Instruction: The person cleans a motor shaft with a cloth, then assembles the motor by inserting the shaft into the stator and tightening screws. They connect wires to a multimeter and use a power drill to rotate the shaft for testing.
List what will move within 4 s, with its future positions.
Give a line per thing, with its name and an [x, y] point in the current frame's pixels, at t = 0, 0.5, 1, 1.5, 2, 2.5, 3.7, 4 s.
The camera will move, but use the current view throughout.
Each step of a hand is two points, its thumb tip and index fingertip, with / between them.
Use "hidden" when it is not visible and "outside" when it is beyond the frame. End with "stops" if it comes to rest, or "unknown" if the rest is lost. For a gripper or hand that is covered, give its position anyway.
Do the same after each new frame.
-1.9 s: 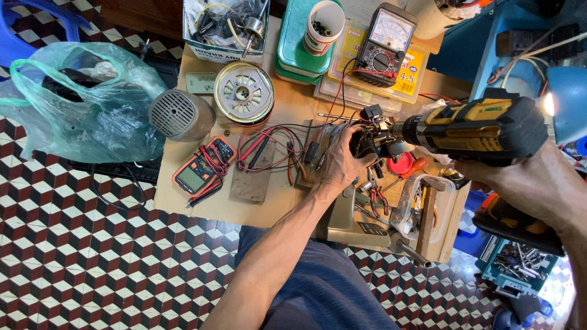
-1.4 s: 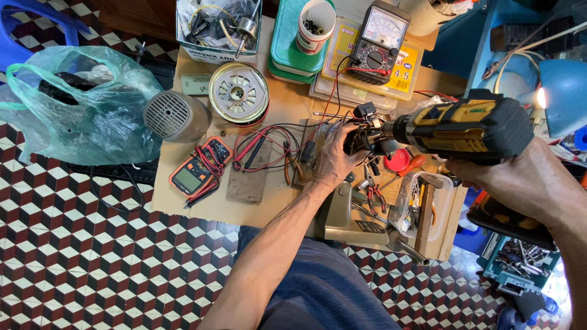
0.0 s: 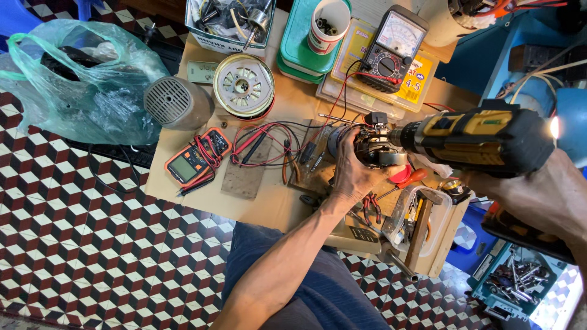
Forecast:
yellow and black cordless drill: [477, 140] [479, 134] [481, 136] [469, 128] [473, 126] [479, 124] [475, 129] [469, 127]
left hand: [401, 171]/[358, 126] [359, 168]/[360, 128] stops
right hand: [469, 182]/[463, 153] [464, 177]/[464, 156] [461, 175]/[462, 152] [440, 170]/[441, 144] [451, 174]/[453, 151] [452, 167]/[460, 158] [449, 170]/[454, 160] [444, 167]/[447, 153]

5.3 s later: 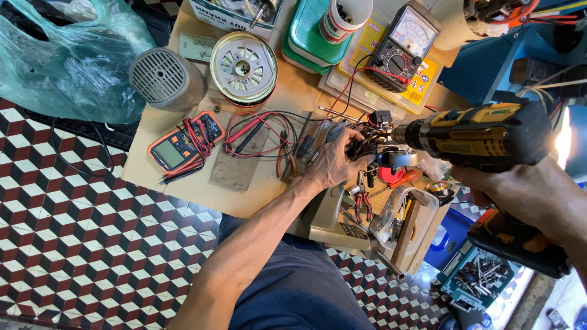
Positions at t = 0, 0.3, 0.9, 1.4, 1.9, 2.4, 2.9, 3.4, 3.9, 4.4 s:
yellow and black cordless drill: [477, 136] [479, 133] [473, 134] [475, 136] [474, 141] [469, 142] [473, 144] [482, 147] [473, 143] [470, 141]
left hand: [373, 162]/[359, 137] [369, 153]/[361, 143] [365, 154]/[367, 147] [366, 156]/[367, 148] [366, 157]/[367, 149] [366, 155]/[367, 148] [366, 154]/[361, 142] [357, 157]/[344, 116] [367, 153]/[365, 130] [365, 152]/[364, 131]
right hand: [454, 175]/[455, 162] [453, 171]/[458, 164] [444, 173]/[447, 158] [448, 174]/[451, 162] [444, 175]/[447, 162] [443, 176]/[443, 155] [446, 177]/[443, 156] [451, 182]/[450, 168] stops

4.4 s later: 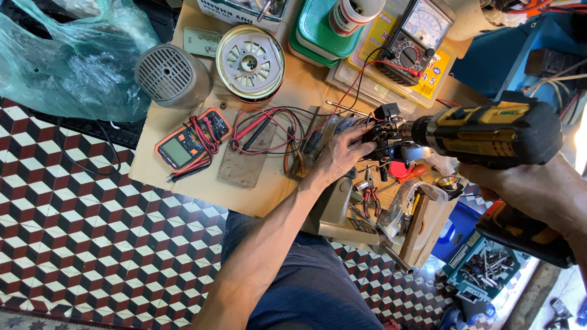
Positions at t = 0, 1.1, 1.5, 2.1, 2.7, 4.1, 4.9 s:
yellow and black cordless drill: [486, 134] [519, 200] [460, 318] [437, 301] [440, 277] [463, 300] [492, 272]
left hand: [375, 146]/[374, 125] [318, 148]/[316, 142] [308, 164]/[307, 154] [306, 161]/[298, 151] [306, 160]/[303, 149] [391, 185]/[391, 179] [403, 169]/[407, 169]
right hand: [463, 172]/[466, 160] [506, 237]/[484, 239] [425, 314]/[427, 302] [410, 303]/[407, 299] [416, 287]/[414, 281] [427, 300]/[430, 285] [467, 285]/[474, 266]

